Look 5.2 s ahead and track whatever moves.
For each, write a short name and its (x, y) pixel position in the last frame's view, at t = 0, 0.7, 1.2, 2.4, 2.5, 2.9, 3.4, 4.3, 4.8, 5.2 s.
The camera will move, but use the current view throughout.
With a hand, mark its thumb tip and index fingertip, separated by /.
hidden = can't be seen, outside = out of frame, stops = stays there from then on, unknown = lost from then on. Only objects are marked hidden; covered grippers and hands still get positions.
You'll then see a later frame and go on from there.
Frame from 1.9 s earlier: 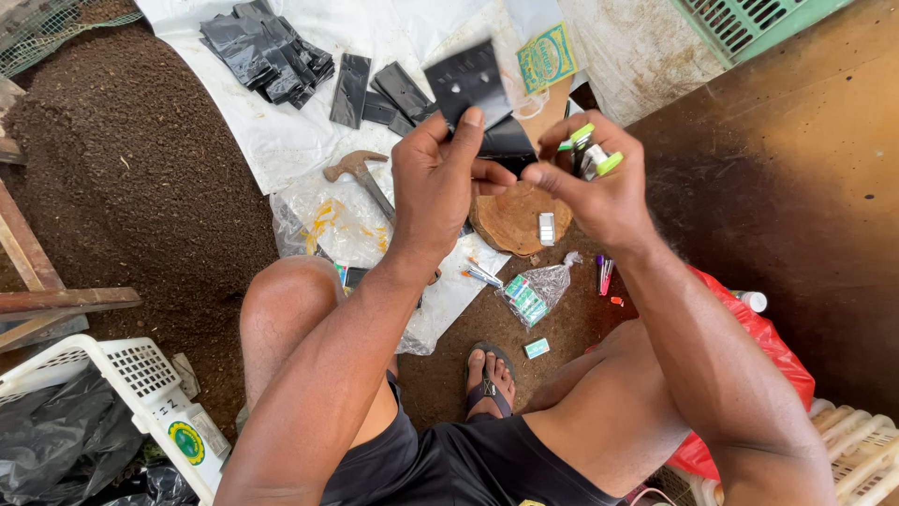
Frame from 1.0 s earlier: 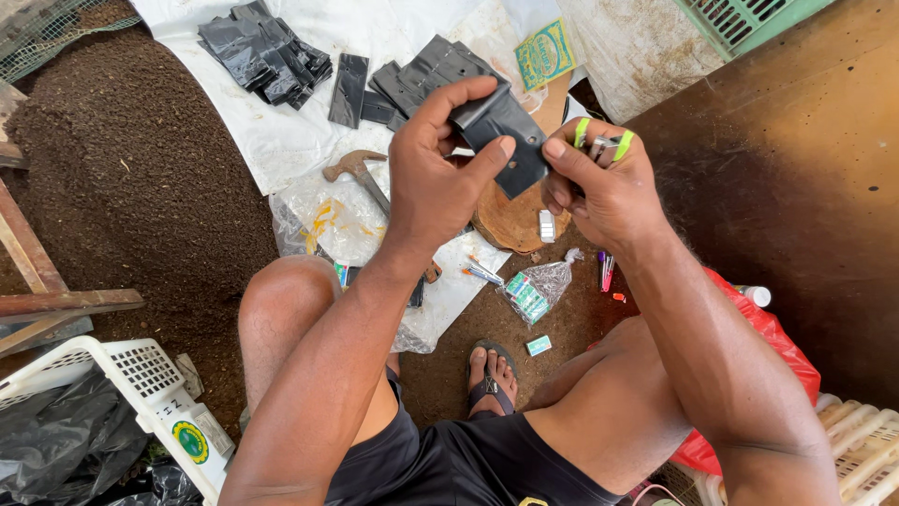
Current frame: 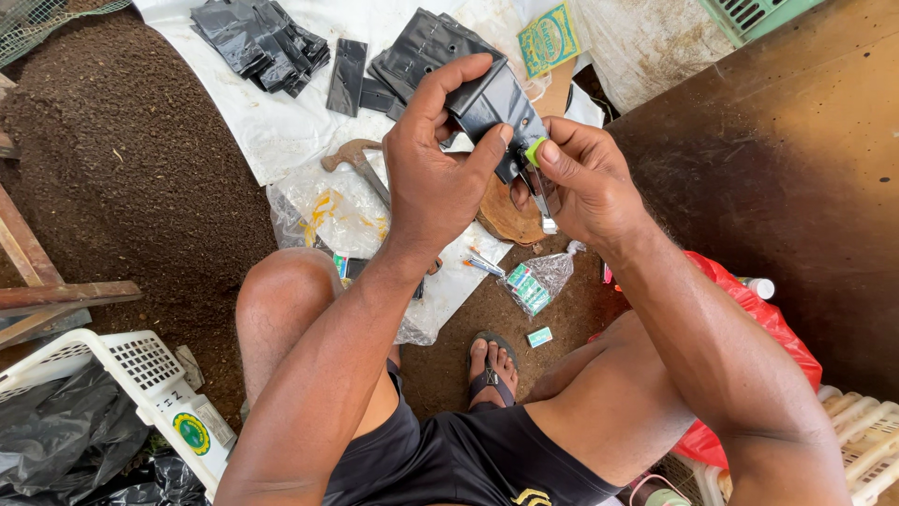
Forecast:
green and silver stapler: (535, 171) (529, 171) (549, 161) (522, 184) (521, 185) (518, 183) (590, 141) (602, 150) (611, 145) (600, 142)
bunch of black plastic seedling bags: (475, 91) (473, 94) (472, 91) (469, 90) (469, 90) (470, 93) (489, 107) (490, 114) (495, 108) (485, 94)
left hand: (505, 128)/(485, 68) (503, 130)/(482, 66) (500, 131)/(481, 63) (500, 125)/(476, 66) (500, 126)/(477, 67) (500, 127)/(478, 68) (493, 127)/(495, 90) (449, 99)/(484, 65) (459, 100)/(501, 81) (507, 131)/(489, 73)
right hand: (546, 146)/(515, 144) (535, 144)/(521, 150) (561, 132)/(531, 135) (526, 158)/(502, 156) (524, 159)/(502, 157) (518, 158)/(501, 154) (554, 154)/(536, 109) (548, 141)/(553, 146) (568, 139)/(566, 151) (553, 133)/(548, 141)

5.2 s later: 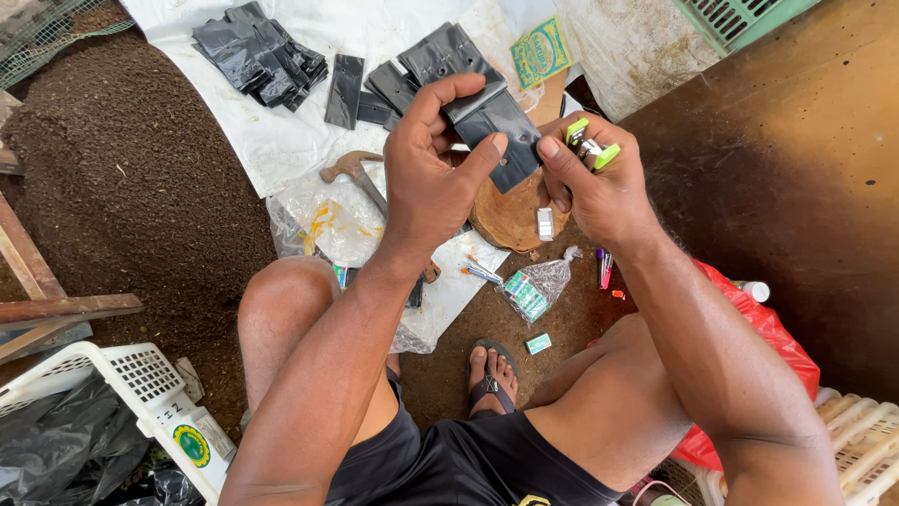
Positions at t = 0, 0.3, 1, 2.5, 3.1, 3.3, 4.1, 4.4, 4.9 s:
green and silver stapler: (590, 149) (541, 168) (536, 182) (547, 169) (541, 176) (521, 191) (566, 165) (603, 147) (574, 163)
bunch of black plastic seedling bags: (478, 105) (442, 85) (471, 102) (471, 104) (466, 104) (469, 106) (471, 108) (492, 126) (489, 126)
left hand: (500, 140)/(481, 85) (477, 119)/(448, 61) (499, 138)/(475, 79) (496, 141)/(475, 82) (495, 139)/(470, 81) (495, 136)/(472, 82) (484, 138)/(473, 88) (489, 126)/(498, 117) (468, 111)/(486, 83)
right hand: (545, 141)/(540, 149) (549, 149)/(520, 140) (543, 155)/(515, 149) (555, 143)/(530, 141) (553, 153)/(520, 147) (533, 169)/(503, 159) (531, 174)/(504, 143) (541, 157)/(541, 118) (525, 165)/(535, 167)

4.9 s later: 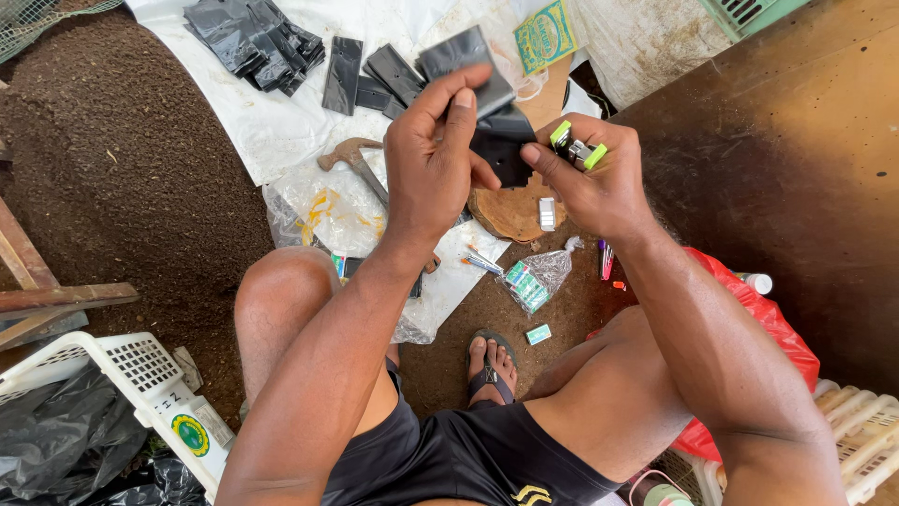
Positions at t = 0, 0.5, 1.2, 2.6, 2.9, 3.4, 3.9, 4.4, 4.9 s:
green and silver stapler: (577, 149) (606, 129) (527, 171) (548, 155) (546, 159) (543, 165) (514, 182) (525, 185) (611, 136)
bunch of black plastic seedling bags: (490, 110) (488, 103) (454, 79) (466, 86) (474, 87) (471, 85) (468, 90) (473, 89) (508, 114)
left hand: (469, 93)/(488, 63) (507, 121)/(493, 73) (484, 108)/(456, 56) (492, 116)/(467, 64) (498, 119)/(476, 66) (496, 119)/(473, 67) (496, 118)/(471, 63) (498, 116)/(475, 62) (491, 103)/(512, 123)
right hand: (527, 151)/(537, 154) (550, 132)/(556, 144) (538, 147)/(512, 140) (557, 129)/(534, 128) (553, 136)/(530, 133) (549, 143)/(522, 137) (517, 159)/(491, 147) (516, 172)/(501, 152) (546, 152)/(562, 115)

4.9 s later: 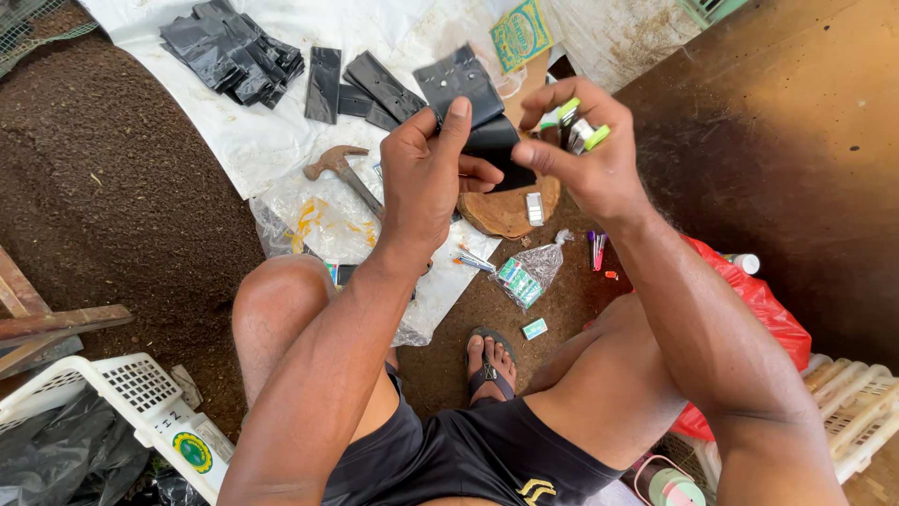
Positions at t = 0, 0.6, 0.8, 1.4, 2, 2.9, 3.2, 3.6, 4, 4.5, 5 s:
green and silver stapler: (579, 129) (566, 146) (572, 143) (566, 138) (513, 166) (509, 166) (510, 164) (526, 154) (529, 148) (505, 183) (501, 174)
bunch of black plastic seedling bags: (478, 115) (482, 116) (478, 111) (460, 97) (440, 84) (453, 93) (451, 90) (448, 91) (453, 94) (447, 91) (454, 92)
left hand: (460, 105)/(483, 123) (455, 108)/(480, 91) (468, 109)/(480, 86) (481, 124)/(473, 75) (468, 118)/(449, 60) (482, 125)/(465, 71) stops
right hand: (518, 149)/(530, 112) (523, 142)/(531, 143) (528, 130)/(540, 129) (521, 145)/(522, 145) (519, 144)/(495, 136) (511, 144)/(496, 136) (507, 141)/(497, 137) (531, 134)/(510, 133) (525, 126)/(515, 126) (506, 161)/(484, 150) (493, 157)/(481, 147)

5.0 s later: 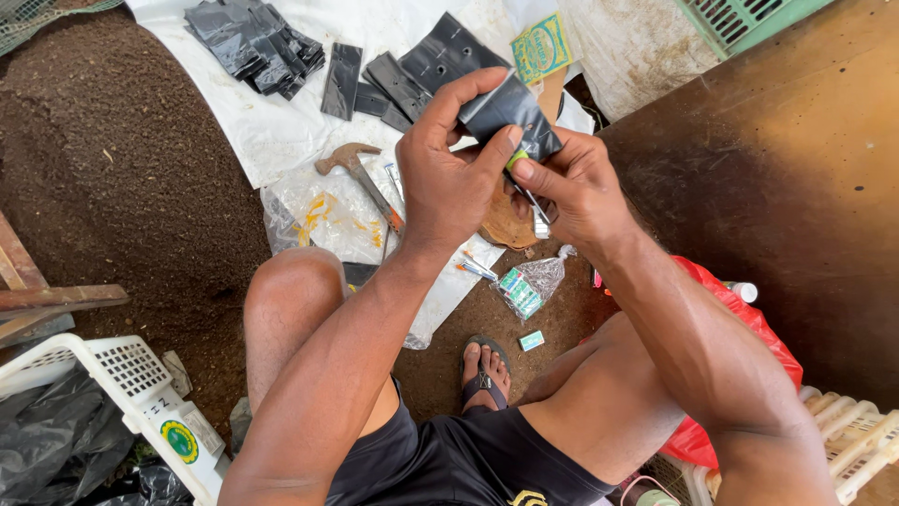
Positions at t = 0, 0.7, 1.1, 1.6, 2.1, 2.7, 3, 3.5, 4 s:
green and silver stapler: (525, 183) (581, 147) (591, 152) (597, 141) (538, 170) (539, 174) (540, 170) (557, 161) (555, 161)
bunch of black plastic seedling bags: (489, 97) (488, 92) (496, 109) (481, 88) (459, 73) (479, 86) stops
left hand: (514, 133)/(502, 76) (487, 105)/(482, 89) (470, 98)/(501, 76) (508, 127)/(493, 58) (491, 116)/(468, 45) (507, 130)/(489, 59) stops
right hand: (520, 165)/(508, 155) (520, 163)/(544, 145) (538, 143)/(544, 143) (572, 126)/(550, 139) (555, 150)/(528, 147) (548, 152)/(526, 144) (543, 148)/(530, 146) (569, 134)/(542, 135) (563, 138)/(544, 139)

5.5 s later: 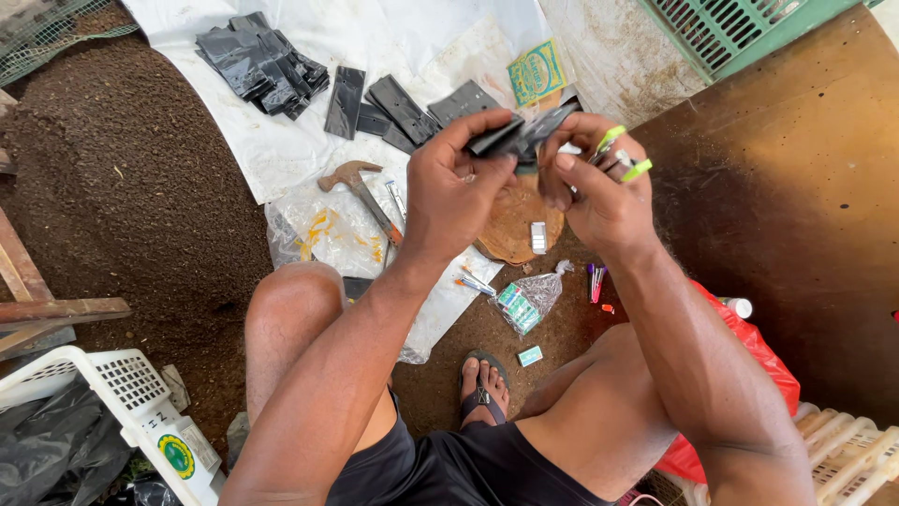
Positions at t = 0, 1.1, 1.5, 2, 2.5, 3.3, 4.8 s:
green and silver stapler: (617, 159) (600, 153) (549, 185) (539, 178) (537, 180) (556, 174) (522, 194)
bunch of black plastic seedling bags: (503, 134) (485, 108) (470, 92) (481, 101) (481, 102) (479, 105) (477, 109)
left hand: (506, 152)/(506, 113) (509, 140)/(491, 81) (497, 130)/(472, 69) (506, 139)/(486, 79) (508, 141)/(487, 83) (506, 145)/(484, 79) (503, 143)/(480, 87)
right hand: (558, 164)/(555, 137) (554, 150)/(556, 163) (555, 161)/(535, 158) (549, 154)/(524, 155) (544, 156)/(525, 156) (564, 148)/(541, 148) (522, 172)/(509, 168)

